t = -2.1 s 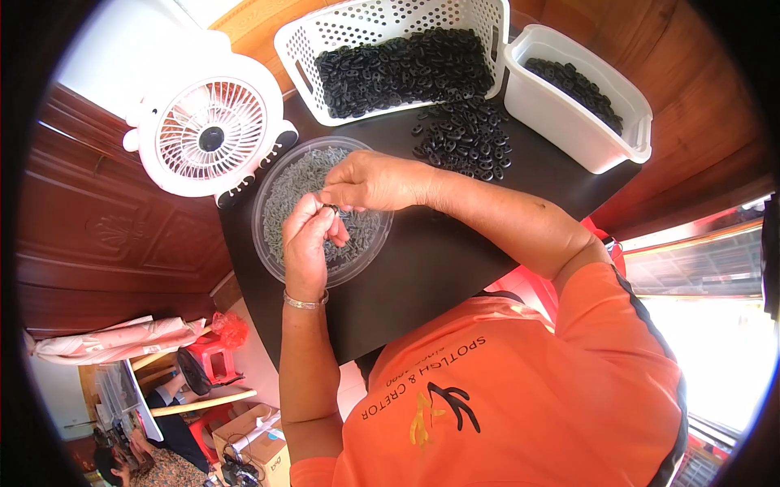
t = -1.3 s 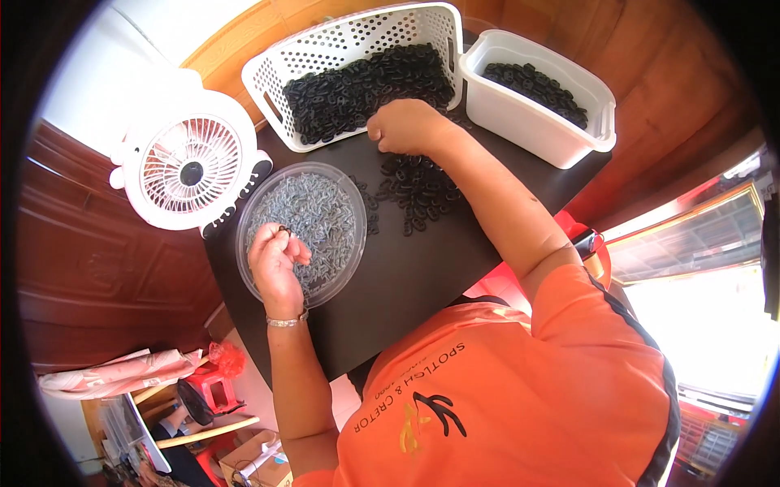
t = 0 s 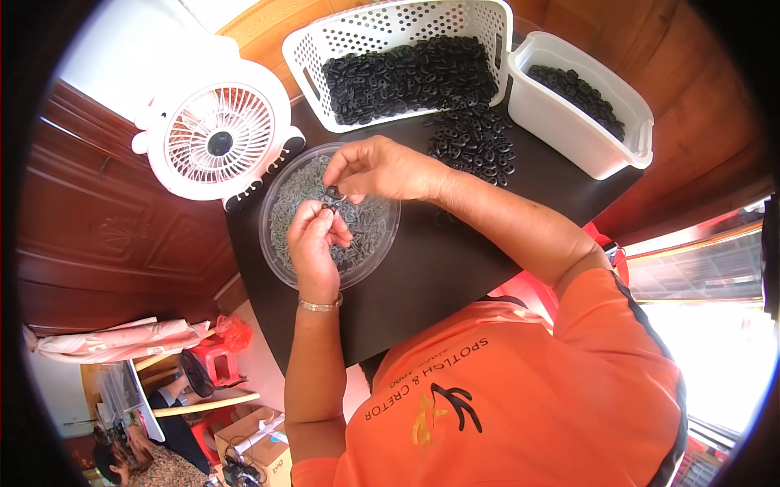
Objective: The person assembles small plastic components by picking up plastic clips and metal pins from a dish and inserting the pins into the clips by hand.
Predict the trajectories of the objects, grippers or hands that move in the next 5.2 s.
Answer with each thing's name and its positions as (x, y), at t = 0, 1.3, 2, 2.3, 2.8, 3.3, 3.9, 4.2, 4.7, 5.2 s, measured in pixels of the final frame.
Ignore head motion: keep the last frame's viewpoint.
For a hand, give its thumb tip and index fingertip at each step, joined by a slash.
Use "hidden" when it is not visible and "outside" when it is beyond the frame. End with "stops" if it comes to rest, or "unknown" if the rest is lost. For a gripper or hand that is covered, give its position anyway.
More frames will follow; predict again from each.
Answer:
black plastic clip shell: (334, 192) (325, 194) (326, 190) (324, 195) (323, 201) (327, 204) (329, 208) (328, 209) (332, 214) hidden
left hand: (324, 210)/(334, 215) (325, 213)/(335, 213) (317, 212)/(326, 215) (319, 211)/(327, 215) (318, 212)/(325, 212) (312, 210)/(324, 207) (315, 208)/(331, 207) (313, 211)/(330, 211) (314, 215)/(332, 225) (307, 214)/(324, 210)
right hand: (343, 192)/(332, 187) (333, 198)/(323, 195) (334, 191)/(330, 183) (335, 196)/(329, 190) (333, 214)/(330, 198) (339, 223)/(333, 195) (337, 226)/(331, 204) (337, 226)/(328, 205) (335, 234)/(327, 214) (345, 165)/(347, 142)

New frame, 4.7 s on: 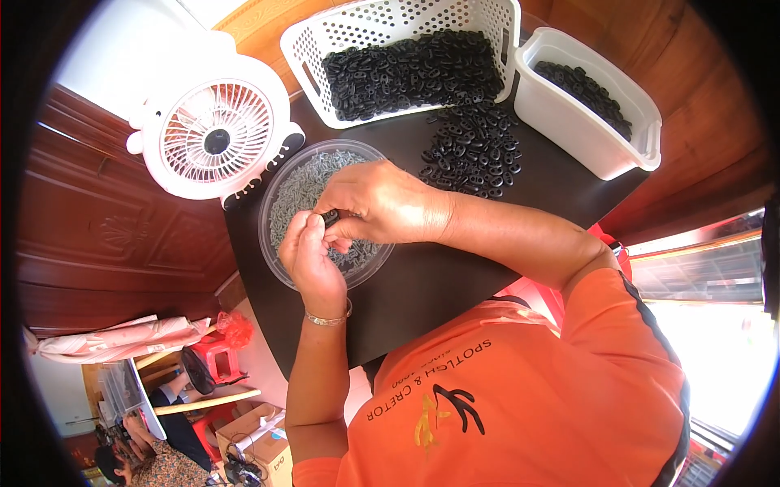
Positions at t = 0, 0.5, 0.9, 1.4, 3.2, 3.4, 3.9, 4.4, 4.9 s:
black plastic clip piece: hidden hidden hidden hidden (325, 206) (307, 208) (322, 205) stops
left hand: (313, 216)/(332, 226) (306, 214)/(324, 211) (306, 210)/(322, 208) unknown
right hand: (335, 235)/(326, 215) (345, 164)/(347, 140) (485, 42)/(489, 32) (407, 164)/(404, 155) (340, 213)/(332, 201) (358, 211)/(355, 203) (336, 189)/(357, 194) (332, 199)/(344, 209) (325, 197)/(333, 202)

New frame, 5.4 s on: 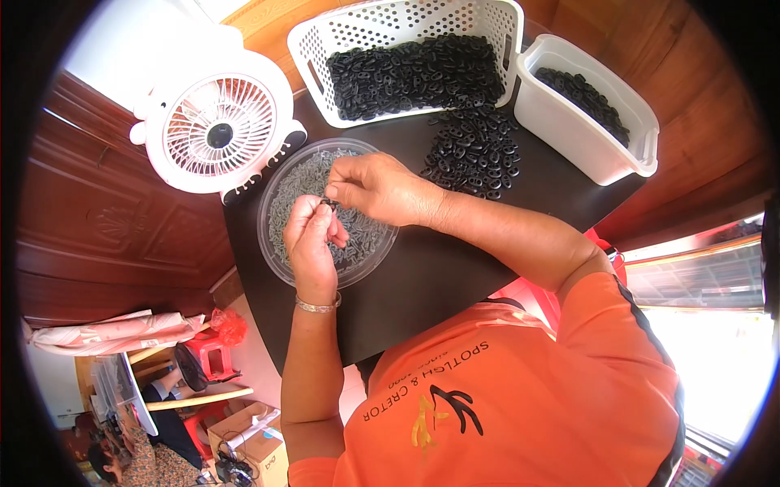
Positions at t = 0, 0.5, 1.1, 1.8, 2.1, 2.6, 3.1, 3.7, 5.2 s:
black plastic clip piece: (328, 202) (332, 205) (326, 207) (311, 206) (310, 207) (321, 206) (324, 210) (329, 208) (320, 205)
left hand: (322, 205)/(329, 212) (326, 205)/(334, 213) (320, 207)/(328, 213) (304, 209)/(314, 211) (304, 209)/(314, 212) (312, 209)/(323, 211) stops
right hand: (333, 193)/(344, 194) (334, 194)/(343, 194) (365, 146)/(368, 143) (433, 161)/(427, 153) (436, 154)/(429, 152) (400, 148)/(397, 139) (336, 188)/(324, 185) (339, 193)/(334, 184) (330, 197)/(321, 186)

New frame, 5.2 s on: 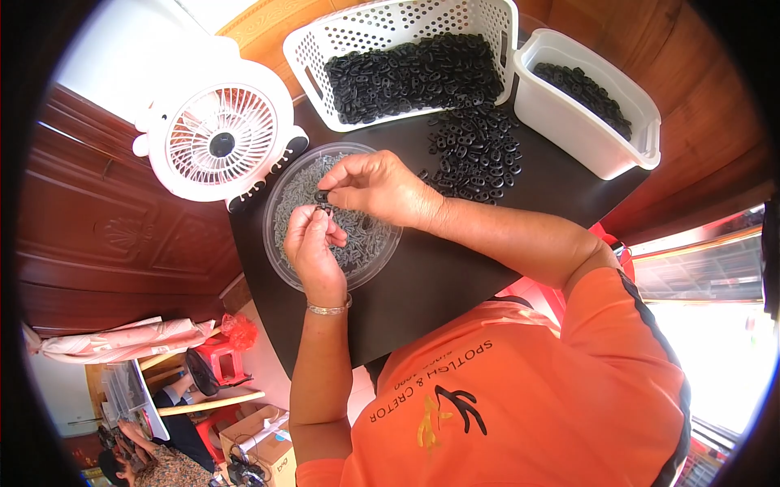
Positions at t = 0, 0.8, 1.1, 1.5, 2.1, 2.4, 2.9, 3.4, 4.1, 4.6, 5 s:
black plastic clip piece: (323, 209) (323, 209) (323, 212) (326, 212) (326, 218) (329, 216) (319, 213) (319, 212) (325, 218) (327, 220) (329, 224)
black plastic clip shell: (322, 196) (323, 203) (325, 207) (328, 209) (331, 215) (334, 215) (321, 210) (320, 208) (328, 215) (331, 217) (332, 222)
left hand: (318, 212)/(326, 214) (319, 214)/(326, 213) (312, 213)/(326, 212) (315, 210)/(332, 209) (311, 214)/(326, 213) (317, 215)/(330, 214) (309, 215)/(321, 212) (310, 212)/(324, 213) (309, 212)/(326, 222) (311, 214)/(325, 231) (313, 219)/(326, 238)
right hand: (333, 201)/(324, 191) (335, 225)/(328, 198) (339, 223)/(327, 199) (338, 228)/(325, 201) (337, 237)/(325, 205) (337, 237)/(323, 205) (336, 227)/(322, 205) (332, 222)/(321, 204) (337, 232)/(325, 209) (338, 239)/(329, 217) (337, 242)/(332, 222)

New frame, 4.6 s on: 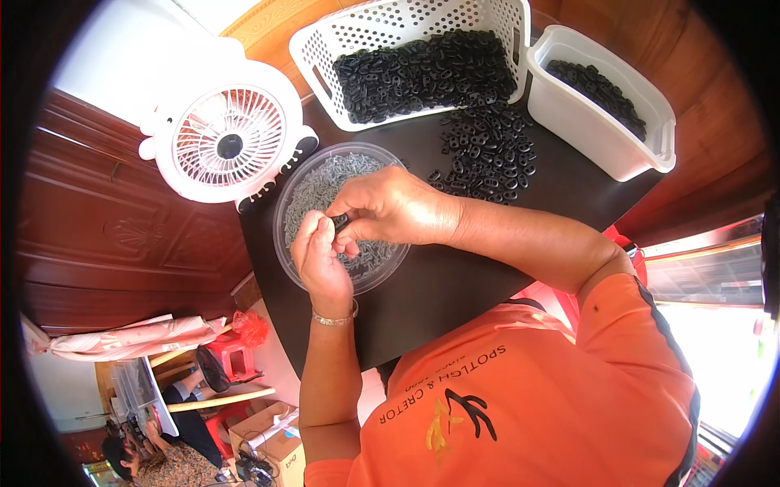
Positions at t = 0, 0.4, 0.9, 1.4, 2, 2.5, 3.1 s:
black plastic clip piece: hidden hidden hidden (380, 225) (371, 223) (344, 205) (332, 212)
left hand: (321, 217)/(335, 234) (323, 223)/(337, 242) (325, 208)/(339, 221) (289, 213)/(301, 215) (293, 208)/(301, 211) (326, 209)/(335, 212) (324, 211)/(338, 215)
right hand: (349, 243)/(339, 221) (348, 246)/(343, 225) (350, 226)/(337, 211) outside (383, 222)/(376, 216) (351, 203)/(350, 200) (354, 209)/(349, 200)

